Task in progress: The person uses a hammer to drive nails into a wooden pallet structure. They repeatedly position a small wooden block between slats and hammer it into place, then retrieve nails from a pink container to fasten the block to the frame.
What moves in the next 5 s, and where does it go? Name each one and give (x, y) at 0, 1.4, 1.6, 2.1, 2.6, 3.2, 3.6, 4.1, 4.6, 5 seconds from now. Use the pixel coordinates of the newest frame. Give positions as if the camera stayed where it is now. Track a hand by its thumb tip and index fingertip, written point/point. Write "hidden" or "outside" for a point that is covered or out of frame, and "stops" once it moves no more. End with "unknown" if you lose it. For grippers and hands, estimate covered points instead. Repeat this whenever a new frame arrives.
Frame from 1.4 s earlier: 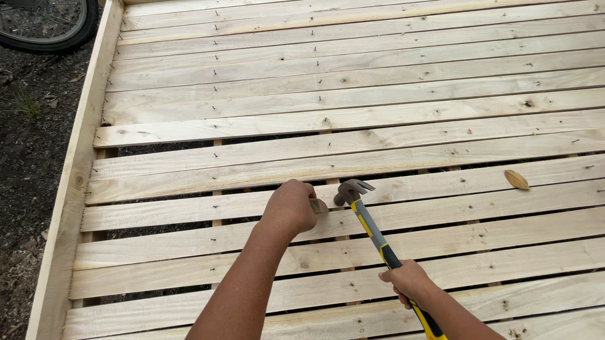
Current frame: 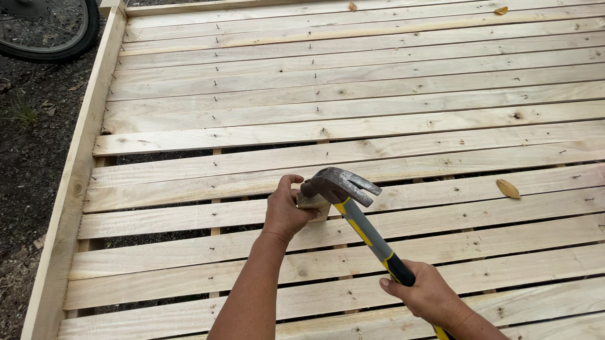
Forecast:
claw hammer with yellow, grey and black handle: (380, 247) (415, 297) (413, 295) (411, 246) (414, 247) (411, 262) (397, 261) (401, 253) (394, 245) (389, 253)
left hand: (322, 214)/(305, 181) (322, 213)/(317, 189) (324, 214)/(320, 193) (325, 213)/(317, 192) (323, 214)/(316, 191) (319, 211)/(312, 188) (321, 211)/(314, 187) (319, 213)/(313, 189) (324, 215)/(318, 192) (323, 213)/(318, 190)
right hand: (380, 281)/(398, 291) (440, 299)/(440, 292) (438, 296)/(437, 290) (431, 253)/(431, 247) (431, 258)/(436, 253) (400, 286)/(409, 289) (392, 283)/(408, 289) (392, 274)/(404, 282) (387, 268)/(399, 278) (390, 278)/(403, 285)

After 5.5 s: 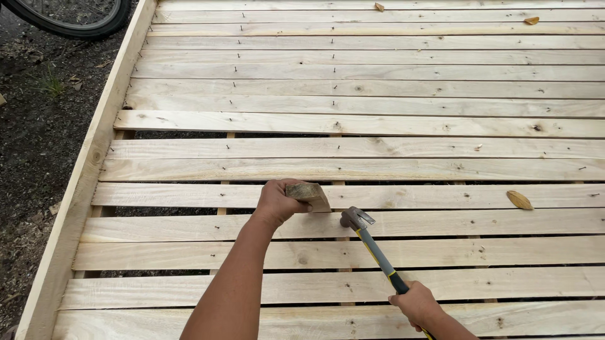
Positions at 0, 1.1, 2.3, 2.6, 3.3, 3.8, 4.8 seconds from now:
claw hammer with yellow, grey and black handle: (389, 271) (388, 271) (377, 181) (392, 155) (365, 189) (386, 199) (383, 212)
small weathered wooden block: (311, 196) (302, 151) (318, 142) (316, 141) (317, 149) stops
left hand: (311, 212)/(311, 191) (310, 163)/(308, 144) (321, 150)/(319, 133) (318, 149)/(316, 131) (320, 161)/(318, 145) stops
right hand: (391, 298)/(401, 300) (378, 290)/(392, 301) (362, 202)/(379, 212) (371, 179)/(386, 192) (358, 216)/(376, 219) (363, 213)/(376, 225) (362, 227)/(376, 239)

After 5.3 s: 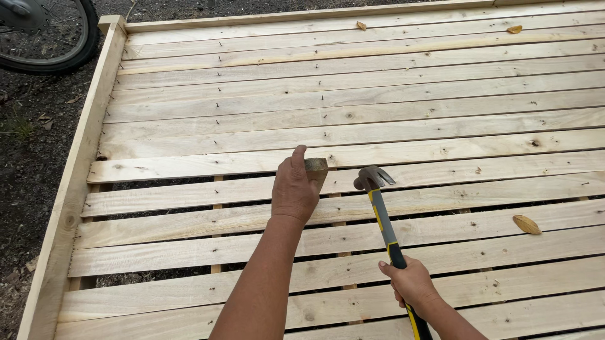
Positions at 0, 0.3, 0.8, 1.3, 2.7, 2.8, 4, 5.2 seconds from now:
claw hammer with yellow, grey and black handle: (390, 242) (382, 255) (385, 264) (380, 264) (385, 269) (385, 270) (381, 245) (378, 250)
small weathered wooden block: (317, 171) (324, 168) (320, 150) (322, 162) (320, 171) (322, 170) (328, 163) (322, 170)
left hand: (315, 181)/(307, 153) (322, 174)/(319, 160) (316, 164)/(316, 139) (326, 176)/(318, 152) (323, 185)/(317, 160) (323, 184)/(318, 160) (330, 174)/(322, 154) (324, 186)/(318, 165)
right hand: (378, 263)/(393, 274) (371, 279)/(380, 287) (374, 288)/(382, 296) (368, 287)/(375, 295) (378, 289)/(384, 299) (380, 292)/(385, 298) (377, 261)/(385, 266) (372, 268)/(379, 271)

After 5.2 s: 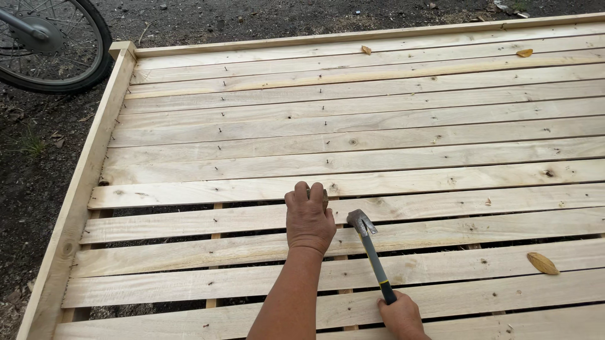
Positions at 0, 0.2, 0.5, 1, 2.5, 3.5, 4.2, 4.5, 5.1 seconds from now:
claw hammer with yellow, grey and black handle: (382, 279) (381, 273) (375, 250) (378, 253) (354, 266) (354, 265) (350, 267) (349, 274) (354, 266)
small weathered wooden block: (324, 197) (322, 201) hidden hidden (317, 210) (321, 206) (310, 213) (312, 206) (316, 195)
left hand: (326, 215)/(320, 193) (321, 228)/(320, 198) (315, 238)/(318, 203) (311, 238)/(315, 201) (339, 217)/(325, 199) (331, 215)/(319, 198) (305, 226)/(304, 222) (328, 241)/(327, 241) (319, 202)/(310, 182)
right hand: (376, 298)/(383, 302) (374, 297)/(384, 302) (371, 279)/(386, 287) (370, 278)/(385, 286) (341, 289)/(350, 289) (344, 288)/(354, 286) (341, 290)/(350, 289) (337, 293)/(345, 292) (340, 288)/(350, 289)

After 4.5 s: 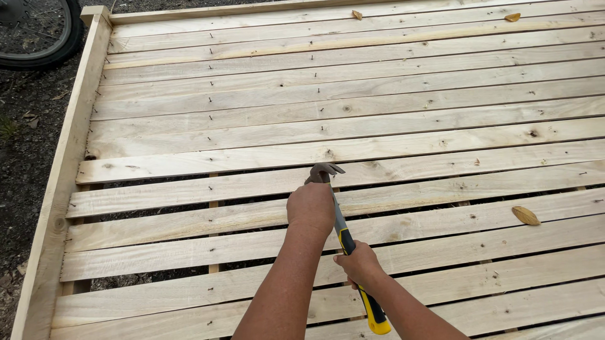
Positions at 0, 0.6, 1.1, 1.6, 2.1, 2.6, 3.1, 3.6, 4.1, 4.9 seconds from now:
claw hammer with yellow, grey and black handle: (346, 239) (351, 230) (374, 220) (374, 235) (373, 206) (369, 215) (372, 215) (368, 218) (376, 225) (401, 247)
small weathered wooden block: (309, 173) (313, 161) (309, 161) (310, 163) (308, 165) (308, 172) stops
left hand: (326, 207)/(324, 207) (316, 169)/(306, 150) (310, 163)/(304, 138) (308, 164)/(301, 142) (314, 168)/(284, 139) (314, 175)/(281, 148) (312, 178)/(281, 150) (312, 182)/(280, 154) (311, 181)/(279, 152) (304, 263)/(288, 230)
right hand: (335, 257)/(343, 257) (339, 252)/(348, 252) (361, 243)/(373, 240) (371, 263)/(383, 263) (356, 232)/(369, 240) (360, 240)/(372, 240) (363, 242)/(378, 248) (362, 243)/(374, 246) (367, 254)/(383, 258) (387, 268)/(395, 266)

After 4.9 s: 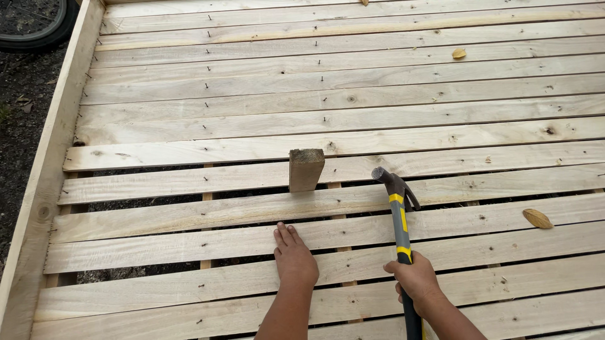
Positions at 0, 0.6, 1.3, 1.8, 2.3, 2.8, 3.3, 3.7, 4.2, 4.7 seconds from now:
claw hammer with yellow, grey and black handle: (403, 247) (360, 229) (355, 214) (360, 223) (336, 237) (386, 217) (375, 218) stops
left hand: (302, 260)/(286, 225) (295, 268)/(288, 227) (295, 267)/(289, 225) (303, 259)/(292, 229) (290, 205)/(274, 191) (289, 203)/(275, 181) (287, 191)/(280, 190) (285, 181)/(280, 197) (281, 169)/(277, 192) (280, 168)/(277, 190)
right hand: (387, 268)/(396, 266) (346, 243)/(350, 242) (343, 194)/(346, 210) (353, 198)/(355, 217) (321, 248)/(335, 263) (369, 227)/(392, 230) (310, 196)/(320, 187) (299, 186)/(324, 171) (292, 182)/(321, 162) (298, 176)/(321, 160)

